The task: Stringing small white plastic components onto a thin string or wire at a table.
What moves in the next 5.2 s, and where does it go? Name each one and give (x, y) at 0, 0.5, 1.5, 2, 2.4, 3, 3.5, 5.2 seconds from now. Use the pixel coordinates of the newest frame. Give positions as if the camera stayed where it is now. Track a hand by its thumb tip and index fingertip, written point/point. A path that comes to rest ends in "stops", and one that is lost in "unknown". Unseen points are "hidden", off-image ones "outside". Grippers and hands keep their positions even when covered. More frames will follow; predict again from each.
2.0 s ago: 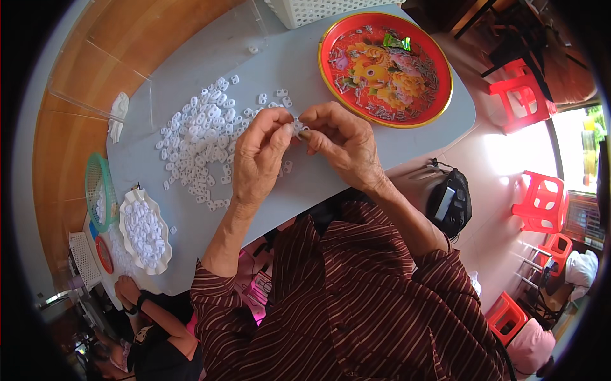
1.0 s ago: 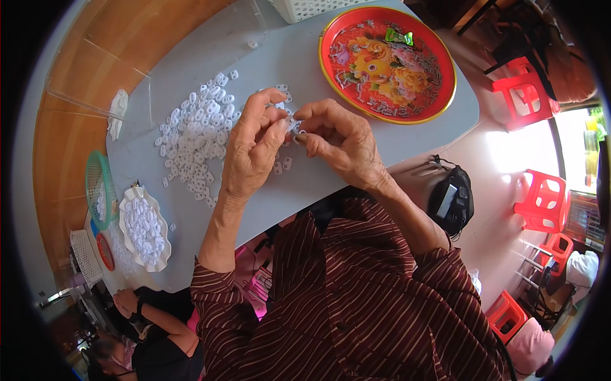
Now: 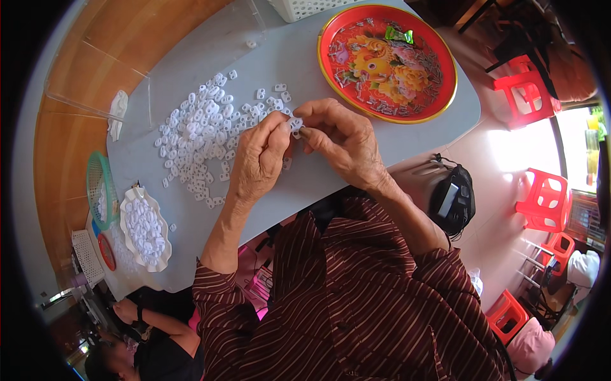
white plastic two-hole piece: (295, 125) (296, 125) (300, 137) (301, 134) (311, 115) hidden hidden hidden
left hand: (284, 124)/(286, 126) (283, 126)/(283, 130) (287, 135)/(290, 134) (287, 129)/(291, 136) (301, 132)/(302, 131) (299, 125)/(302, 128) (302, 126)/(304, 129) (263, 106)/(272, 112)
right hand: (309, 133)/(302, 115) (307, 135)/(300, 115) (300, 149)/(301, 129) (302, 140)/(301, 129) (323, 106)/(317, 103) (239, 74)/(230, 75) (243, 75)/(241, 72) (276, 99)/(269, 91)

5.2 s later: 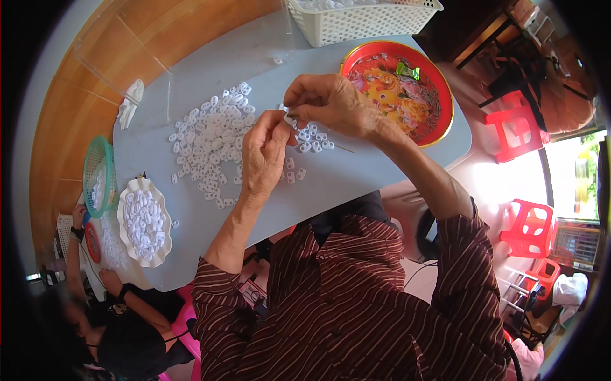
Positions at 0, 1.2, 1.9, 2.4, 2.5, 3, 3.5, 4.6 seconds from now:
white plastic two-hole piece: (289, 119) (293, 135) (301, 141) (301, 141) (300, 141) (303, 143) (305, 136) (307, 133)
small metal spring: hidden hidden hidden hidden hidden hidden (332, 134) (311, 130)
left hand: (286, 119)/(292, 126) (289, 136)/(295, 139) (297, 142)/(302, 146) (298, 143)/(302, 147) (297, 143)/(302, 147) (299, 144)/(304, 148) (305, 140)/(307, 142) (305, 135)/(306, 140)
right hand: (299, 114)/(293, 106) (384, 83)/(385, 81) (397, 104)/(398, 103) (403, 102)/(400, 96) (404, 108)/(400, 102) (400, 112)/(399, 108) (342, 136)/(339, 132) (318, 131)/(317, 118)

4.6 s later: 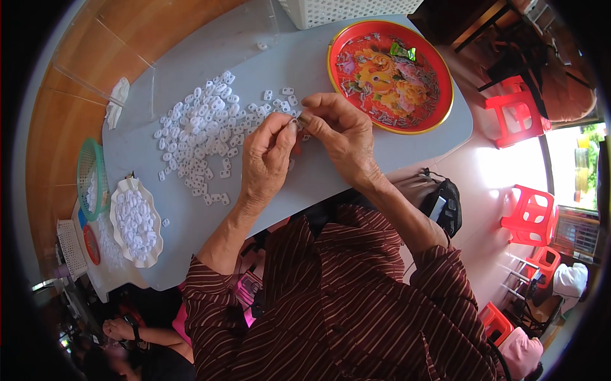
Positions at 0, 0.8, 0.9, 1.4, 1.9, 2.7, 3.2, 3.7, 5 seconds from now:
white plastic oval shell: hidden hidden hidden hidden hidden hidden (269, 114) (294, 119) (295, 118)
left hand: (292, 123)/(295, 128) (296, 126)/(297, 129) (295, 123)/(297, 126) (299, 123)/(298, 128) (298, 128)/(299, 136) (234, 110)/(231, 109) (267, 120)/(263, 113) (295, 127)/(292, 120) (290, 121)/(292, 112)
right hand: (306, 118)/(306, 104) (299, 115)/(305, 118) (302, 112)/(306, 116) (301, 113)/(306, 116) (305, 117)/(310, 121) (311, 124)/(312, 120) (305, 130)/(303, 122) stops

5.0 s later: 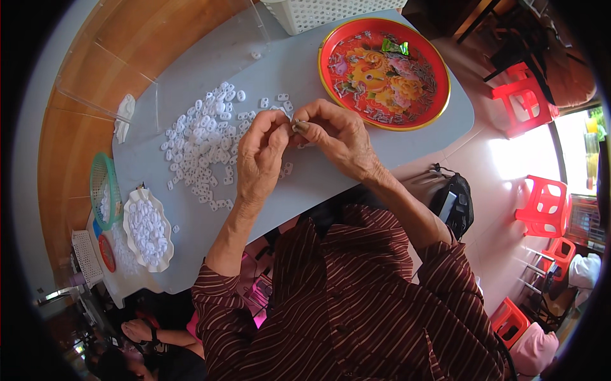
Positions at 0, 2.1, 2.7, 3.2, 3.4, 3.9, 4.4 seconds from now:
white plastic two-hole piece: (294, 125) (292, 125) (293, 131) (296, 135) (298, 136) (298, 138) (300, 133)
white plastic oval shell: (290, 123) (290, 120) (291, 125) (294, 131) (296, 133) (297, 137) (299, 131)
left hand: (285, 126)/(287, 118) (282, 121)/(285, 122) (281, 122)/(282, 128) (282, 126)/(281, 136) (282, 128)/(281, 138) (283, 132)/(284, 139) (286, 126)/(288, 138)
right hand: (302, 128)/(300, 125) (302, 129)/(299, 112) (298, 138)/(295, 115) (295, 147)/(293, 122) (295, 146)/(295, 125) (294, 150)/(299, 132) (299, 141)/(299, 126)

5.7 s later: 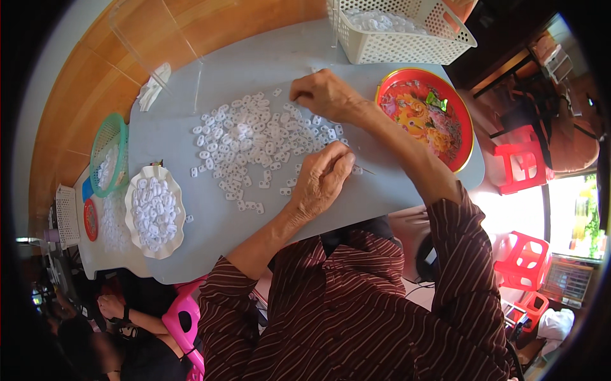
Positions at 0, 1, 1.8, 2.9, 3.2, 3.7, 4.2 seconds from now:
white plastic two-hole piece: hidden hidden (339, 139) (333, 149) (337, 153) (340, 156) (343, 160)
left hand: (351, 157)/(347, 162) (353, 160)/(349, 164) (334, 144)/(336, 129) (328, 148)/(332, 148) (332, 152)/(337, 152) unknown
right hand: (300, 99)/(294, 97) (318, 123)/(316, 119) (348, 131)/(343, 131) (418, 121)/(416, 120) (419, 124)/(421, 123) (426, 122)/(424, 118) (434, 125)/(425, 120)

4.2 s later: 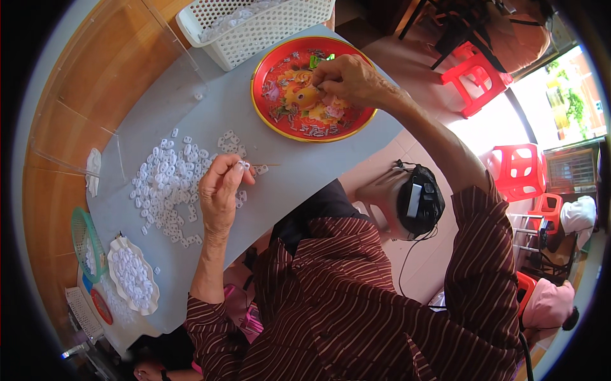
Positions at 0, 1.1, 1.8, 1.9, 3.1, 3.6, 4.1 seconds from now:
white plastic two-hole piece: (244, 166) (248, 166) (243, 164) (243, 165) (255, 174) (257, 174) (256, 169)
left hand: (238, 165)/(245, 167) (241, 168)/(247, 168) (238, 164)/(242, 165) (235, 164)/(240, 165) (248, 171)/(250, 175) stops
right hand: (328, 85)/(319, 85) (329, 107)/(327, 97) (259, 164)/(258, 162) (258, 163)/(258, 163) (259, 168)/(256, 154) (258, 165)/(261, 169) (260, 157)/(263, 163)

